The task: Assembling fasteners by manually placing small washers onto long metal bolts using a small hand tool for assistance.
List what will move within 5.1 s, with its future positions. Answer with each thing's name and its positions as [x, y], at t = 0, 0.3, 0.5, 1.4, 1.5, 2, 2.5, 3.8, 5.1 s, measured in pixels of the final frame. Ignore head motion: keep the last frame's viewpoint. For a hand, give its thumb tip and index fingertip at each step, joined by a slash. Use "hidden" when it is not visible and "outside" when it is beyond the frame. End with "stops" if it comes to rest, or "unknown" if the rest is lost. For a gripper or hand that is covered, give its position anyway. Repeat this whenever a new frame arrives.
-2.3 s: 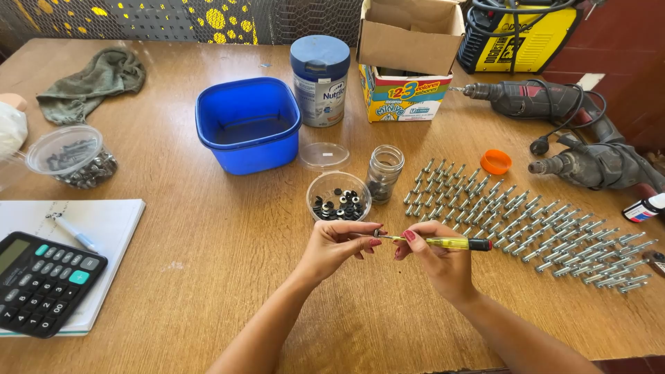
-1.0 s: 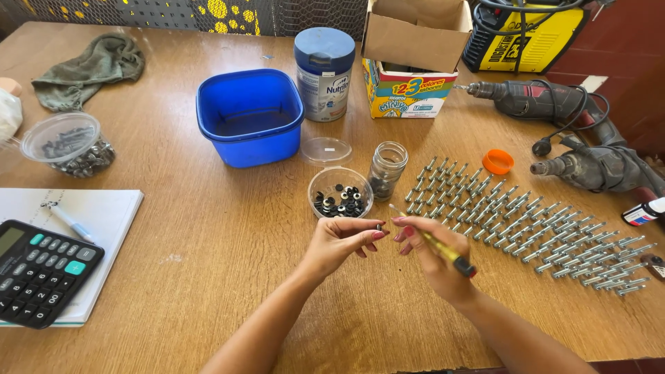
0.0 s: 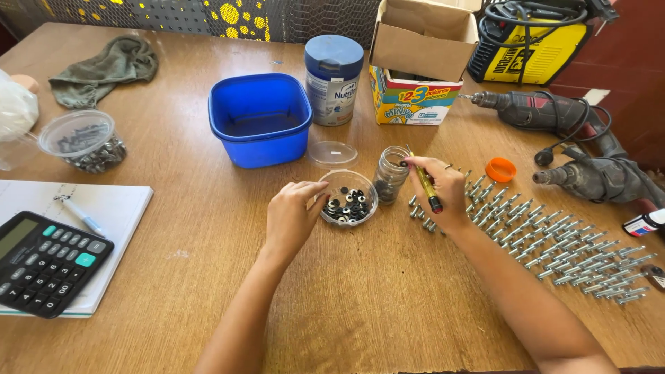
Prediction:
yellow screwdriver with black and red cap: [424, 181] [447, 212] [447, 235] [443, 248] [441, 248] [438, 251] [438, 252] [445, 244] [450, 244]
left hand: [325, 196]/[329, 186] [336, 199]/[338, 195] [340, 202]/[338, 191] [344, 205]/[346, 192] [338, 205]/[340, 192] [341, 194]/[344, 194] [344, 203]/[339, 196] [382, 230]/[389, 223] [386, 235]/[391, 225]
right hand: [411, 165]/[404, 163] [428, 194]/[422, 188] [426, 214]/[420, 209] [418, 222]/[414, 217] [417, 223]/[412, 218] [413, 227]/[407, 223] [413, 229]/[408, 227] [415, 234]/[418, 237] [417, 236]/[417, 238]

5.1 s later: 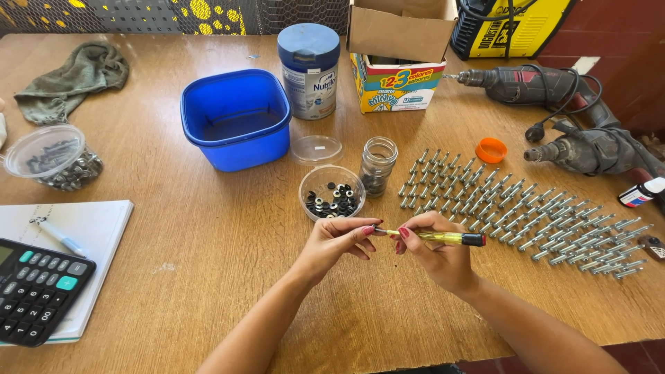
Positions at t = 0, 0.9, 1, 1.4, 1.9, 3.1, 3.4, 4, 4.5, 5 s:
yellow screwdriver with black and red cap: [436, 237] [434, 233] [434, 233] [437, 233] [434, 230] [412, 249] [406, 254] [406, 166] [396, 167] [396, 181]
small black washer: [375, 228] [377, 229] [375, 228] [378, 229] [375, 228] [374, 227] [376, 232] [378, 149] hidden hidden
left hand: [371, 231]/[377, 220] [373, 233]/[378, 221] [371, 231]/[377, 220] [373, 233]/[379, 222] [370, 231]/[376, 219] [369, 232]/[373, 220] [371, 237]/[374, 225] [324, 208]/[324, 206] [329, 200]/[330, 199] [322, 195]/[322, 198]
right hand: [402, 231]/[402, 233] [400, 229]/[402, 233] [398, 227]/[399, 229] [399, 227]/[400, 231] [397, 226]/[398, 230] [384, 237]/[379, 230] [377, 239]/[375, 238] [384, 153]/[380, 152] [388, 156]/[380, 156] [382, 167]/[372, 165]

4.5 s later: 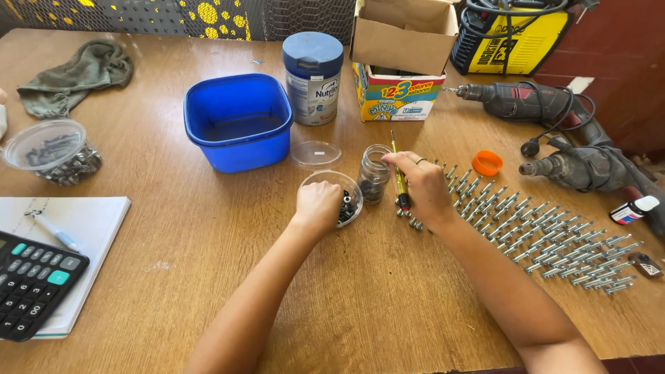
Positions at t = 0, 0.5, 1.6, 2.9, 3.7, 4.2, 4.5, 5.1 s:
yellow screwdriver with black and red cap: [399, 175] [400, 187] [441, 229] [431, 263] [434, 263] [436, 269] [429, 272] [430, 267]
small black washer: hidden hidden [350, 210] [371, 247] stops
left hand: [330, 205]/[331, 205] [323, 200]/[323, 202] [346, 217]/[353, 199] [369, 251]/[376, 241] stops
right hand: [391, 164]/[384, 163] [386, 173]/[377, 171] [407, 217]/[405, 202] [397, 250]/[403, 260] [402, 248]/[409, 260] [401, 252]/[410, 264] [394, 255]/[404, 265] [398, 252]/[405, 263]

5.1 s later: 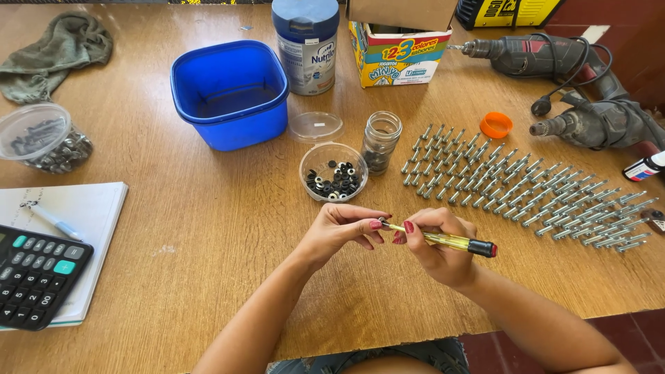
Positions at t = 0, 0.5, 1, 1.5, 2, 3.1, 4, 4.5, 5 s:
yellow screwdriver with black and red cap: [443, 238] [440, 234] [441, 237] [443, 239] [441, 240] [448, 242] [438, 250] stops
small black washer: [381, 221] [381, 220] [381, 219] [381, 221] [382, 223] [378, 216] [373, 211] [372, 209] [371, 207]
left hand: [379, 225]/[385, 213] [377, 223]/[384, 212] [378, 224]/[385, 213] [378, 225]/[385, 213] [380, 225]/[386, 214] [377, 219]/[384, 209] [370, 210]/[379, 204] [368, 207]/[377, 201] [367, 204]/[374, 198]
right hand: [408, 224]/[415, 235] [408, 221]/[413, 229] [407, 221]/[413, 230] [411, 224]/[416, 234] [405, 225]/[412, 232] [414, 228]/[415, 231] [408, 238]/[407, 239] stops

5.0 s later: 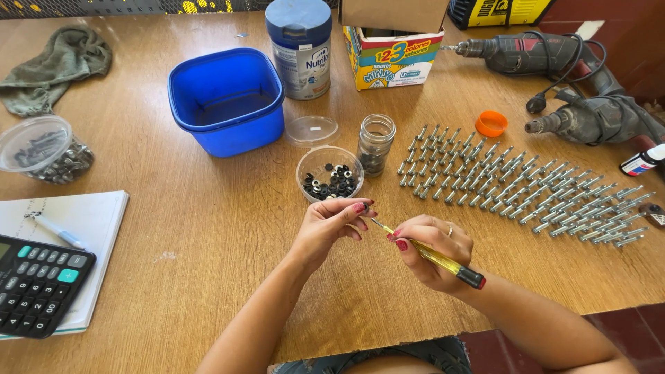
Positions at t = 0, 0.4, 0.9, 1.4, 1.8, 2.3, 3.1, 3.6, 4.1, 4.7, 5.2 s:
yellow screwdriver with black and red cap: [432, 256] [432, 256] [413, 242] [409, 242] [417, 227] [410, 129] [404, 143] [412, 179] [431, 201] [444, 226] [437, 228]
small black washer: [366, 209] [365, 208] [372, 215] [374, 221] [381, 207] [385, 121] hidden hidden hidden hidden hidden
small black washer: hidden hidden hidden hidden hidden hidden hidden [334, 172] [363, 212] [371, 217] [372, 216]
left hand: [361, 207]/[369, 201] [362, 206]/[369, 200] [367, 217]/[372, 202] [371, 224]/[375, 201] [363, 211]/[360, 190] [327, 183]/[329, 179] [333, 183]/[329, 180] [328, 174]/[334, 167] [358, 209]/[369, 204] [366, 218]/[373, 209] [369, 223]/[373, 209]
right hand: [401, 242]/[400, 240] [400, 243]/[399, 240] [379, 226]/[379, 221] [375, 225]/[376, 223] [387, 216]/[387, 210] [384, 123]/[388, 119] [384, 133]/[380, 128] [386, 167]/[366, 162] [402, 198]/[397, 196] [415, 216]/[408, 223] [405, 218]/[399, 224]

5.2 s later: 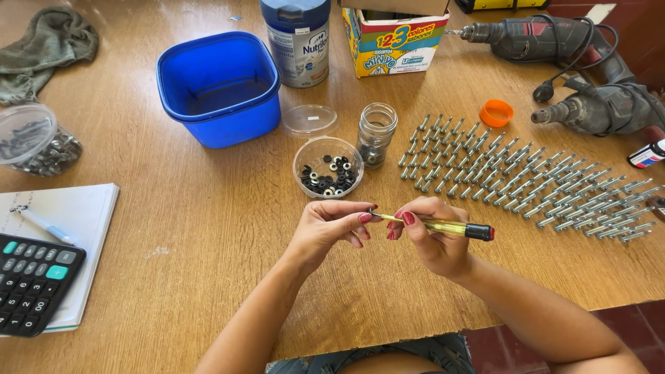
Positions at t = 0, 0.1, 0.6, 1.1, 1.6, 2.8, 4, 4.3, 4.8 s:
yellow screwdriver with black and red cap: [439, 225] [437, 225] [438, 228] [439, 227] [441, 226] [442, 233] [424, 230] [406, 235] [416, 133]
small black washer: [371, 212] [369, 212] [369, 212] [372, 215] [374, 217] [374, 215] [369, 207] [374, 212] [389, 120]
left hand: [368, 219]/[372, 204] [368, 221]/[371, 206] [369, 222]/[372, 205] [370, 225]/[372, 207] [373, 227]/[376, 210] [374, 225]/[377, 208] [367, 214]/[373, 201] [372, 215]/[377, 209] [363, 207]/[359, 194]
right hand: [406, 215]/[399, 221] [405, 215]/[398, 221] [405, 216]/[398, 221] [406, 216]/[399, 224] [410, 216]/[401, 225] [411, 219]/[404, 227] [396, 215]/[392, 209] [372, 223]/[375, 216] [394, 122]/[394, 119]

